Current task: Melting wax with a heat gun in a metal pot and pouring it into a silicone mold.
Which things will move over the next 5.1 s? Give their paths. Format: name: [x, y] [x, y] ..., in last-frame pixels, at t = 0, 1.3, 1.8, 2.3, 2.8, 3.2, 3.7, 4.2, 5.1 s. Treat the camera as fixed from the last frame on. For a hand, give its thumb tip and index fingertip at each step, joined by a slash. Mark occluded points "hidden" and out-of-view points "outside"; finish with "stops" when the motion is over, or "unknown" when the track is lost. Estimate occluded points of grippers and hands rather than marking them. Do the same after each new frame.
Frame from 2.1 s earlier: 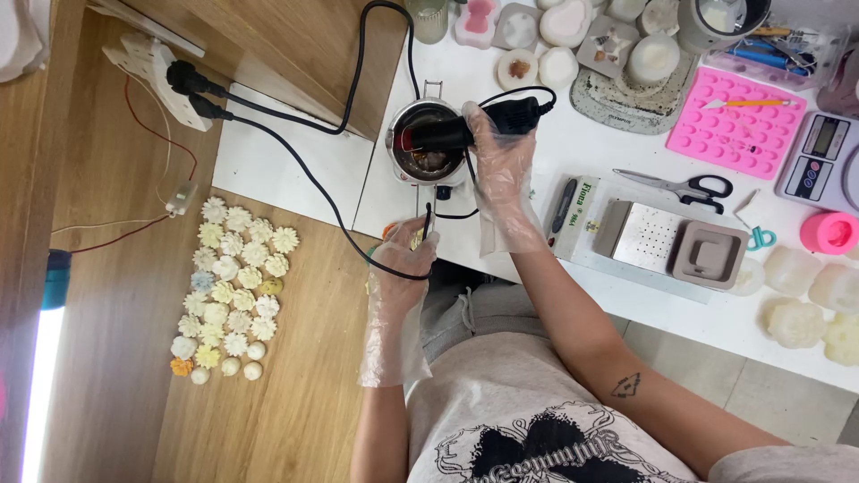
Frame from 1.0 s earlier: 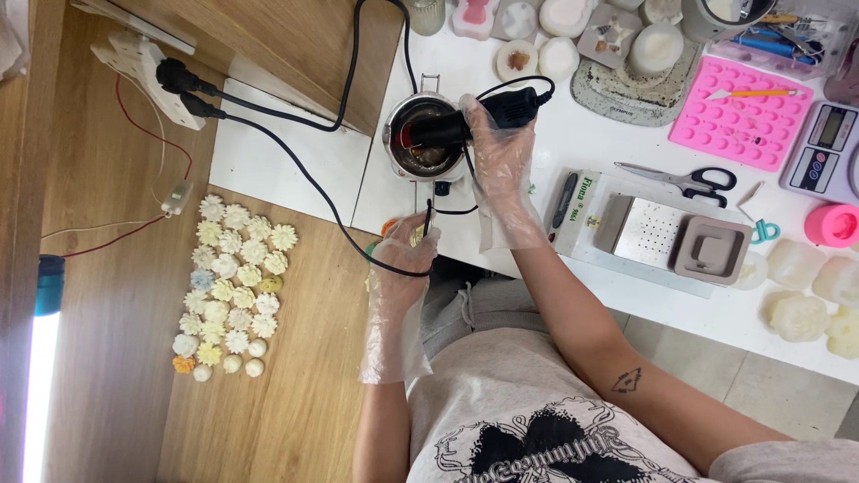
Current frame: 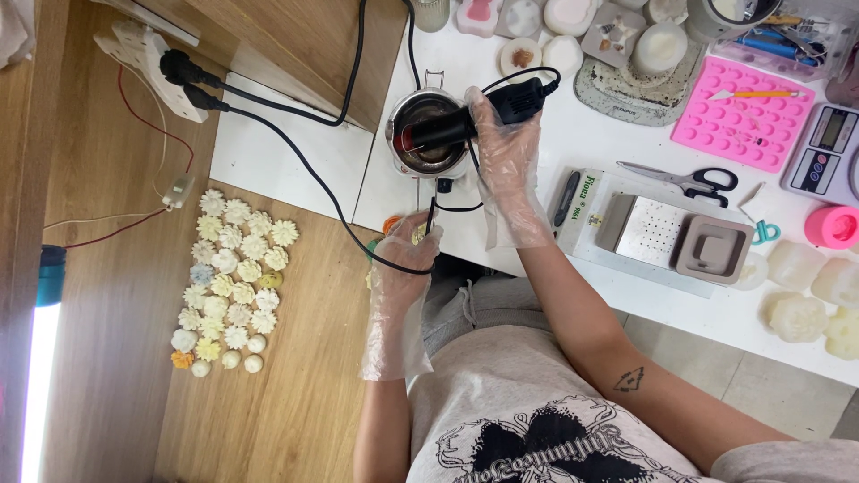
black heat gun with red nozzle: [474, 117] [490, 108] [490, 101] [490, 101] [488, 98] [491, 80] [477, 81] [465, 81] [481, 83]
right hand: [475, 99]/[504, 88] [492, 86]/[519, 67] [491, 81]/[512, 79] [492, 79]/[515, 67] [471, 85]/[509, 61] [479, 72]/[512, 55] [463, 68]/[498, 48] [448, 71]/[484, 43] [471, 73]/[508, 56]

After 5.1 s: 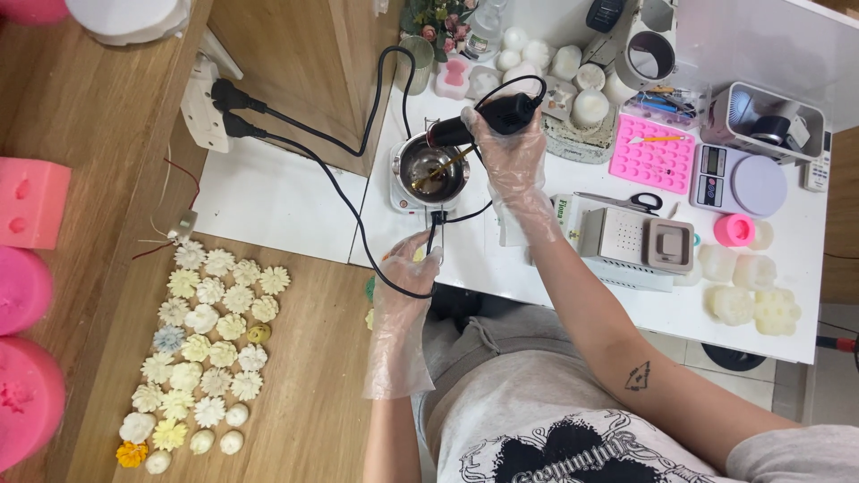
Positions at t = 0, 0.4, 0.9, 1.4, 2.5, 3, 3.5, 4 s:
black heat gun with red nozzle: [476, 123] [472, 125] [470, 130] [470, 125] [466, 124] [486, 119] [514, 118] [486, 107]
right hand: [470, 115]/[496, 104] [463, 120]/[488, 105] [459, 125]/[483, 109] [459, 122]/[482, 105] [454, 120]/[479, 103] [476, 116]/[500, 98] [494, 114]/[532, 76] [467, 108]/[498, 70]

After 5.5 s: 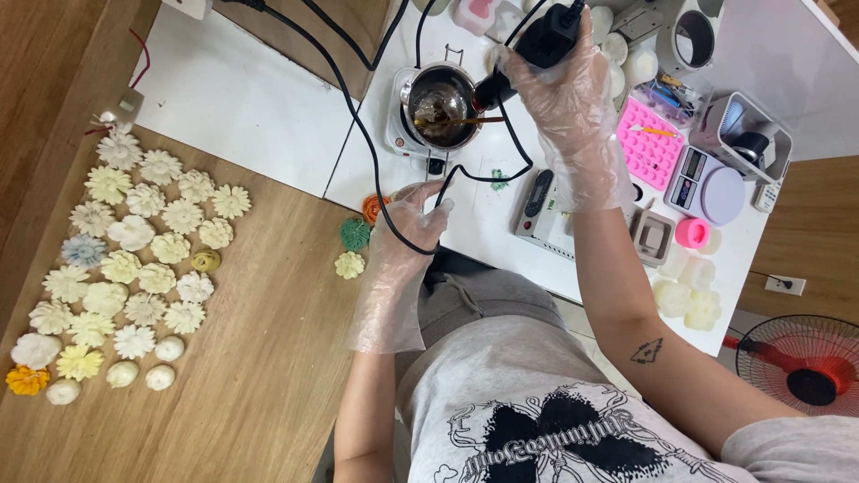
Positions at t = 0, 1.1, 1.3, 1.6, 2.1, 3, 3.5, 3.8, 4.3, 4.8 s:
black heat gun with red nozzle: [525, 59] [523, 47] [522, 46] [518, 50] [519, 47] [506, 51] [511, 48] [512, 52] [518, 62] [551, 75]
right hand: [505, 61]/[557, 1] [505, 45]/[546, 12] [504, 43]/[540, 19] [499, 46]/[531, 22] [498, 43]/[537, 11] [481, 45]/[519, 18] [486, 41]/[529, 14] [489, 51]/[541, 12] [501, 59]/[546, 20] [547, 65]/[584, 49]

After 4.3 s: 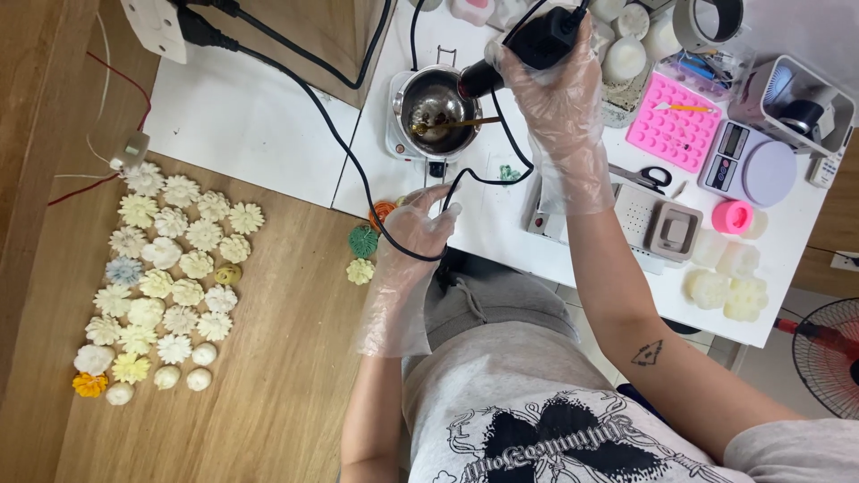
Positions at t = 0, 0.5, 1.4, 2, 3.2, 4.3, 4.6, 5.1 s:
black heat gun with red nozzle: [519, 56] [563, 64] [571, 116] [566, 127] [570, 118] [296, 181] [268, 155] [275, 135]
left hand: [453, 210]/[446, 189] [456, 210]/[449, 189] [460, 215]/[452, 195] [463, 220]/[456, 199] [463, 216]/[451, 193] [271, 155]/[288, 171] [252, 136]/[260, 151] [269, 122]/[267, 146]
right hand: [501, 54]/[548, 8] [556, 54]/[598, 33] [603, 98]/[606, 99] [606, 117]/[586, 123] [642, 75]/[627, 80] [393, 256]/[380, 228] [465, 174]/[490, 144] [468, 132]/[487, 119]

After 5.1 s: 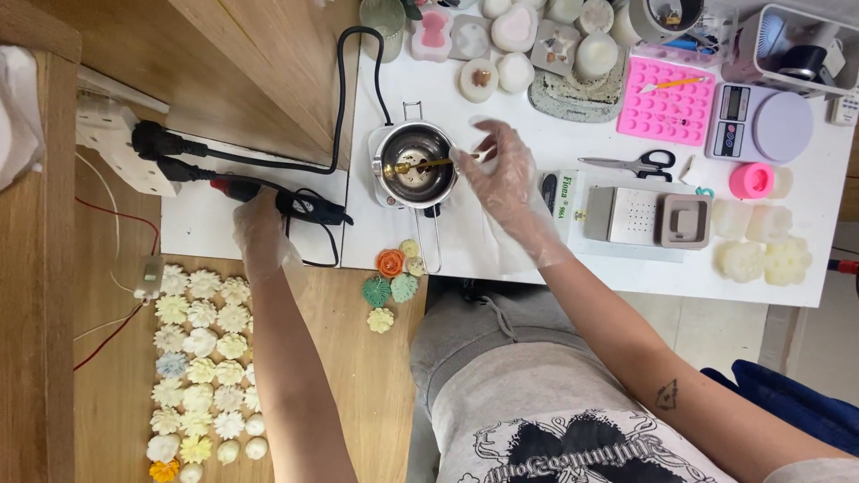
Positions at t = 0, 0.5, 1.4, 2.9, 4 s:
black heat gun with red nozzle: [279, 200] [278, 193] [253, 205] stops
left hand: [272, 185]/[276, 206] [260, 183]/[232, 209] [418, 259]/[395, 248] [411, 259]/[390, 248] [408, 258]/[386, 248]
right hand: [457, 155]/[473, 136] [455, 142]/[465, 139] [442, 121]/[438, 134] [424, 161]/[419, 153] [437, 160]/[424, 151]

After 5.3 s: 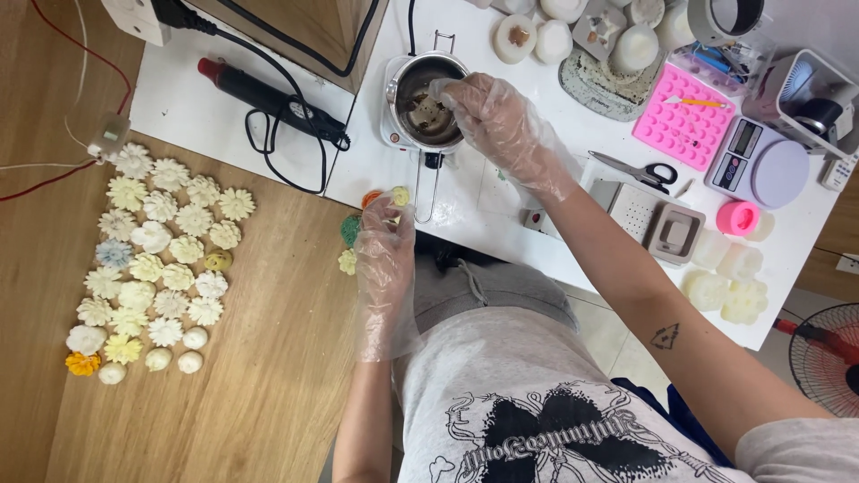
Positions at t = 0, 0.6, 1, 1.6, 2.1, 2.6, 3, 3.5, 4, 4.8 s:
small gold spoon: [436, 101] [433, 97] [431, 96] [431, 96] [451, 86] [469, 94] [456, 99] [449, 98] [461, 92] [457, 94]
right hand: [452, 102]/[444, 88] [442, 100]/[436, 84] [446, 101]/[433, 88] [440, 92]/[432, 80] [464, 82]/[456, 71] [500, 70]/[491, 73] [501, 73]/[487, 81] [494, 71]/[480, 81] [486, 87]/[479, 79] [490, 72]/[479, 75]

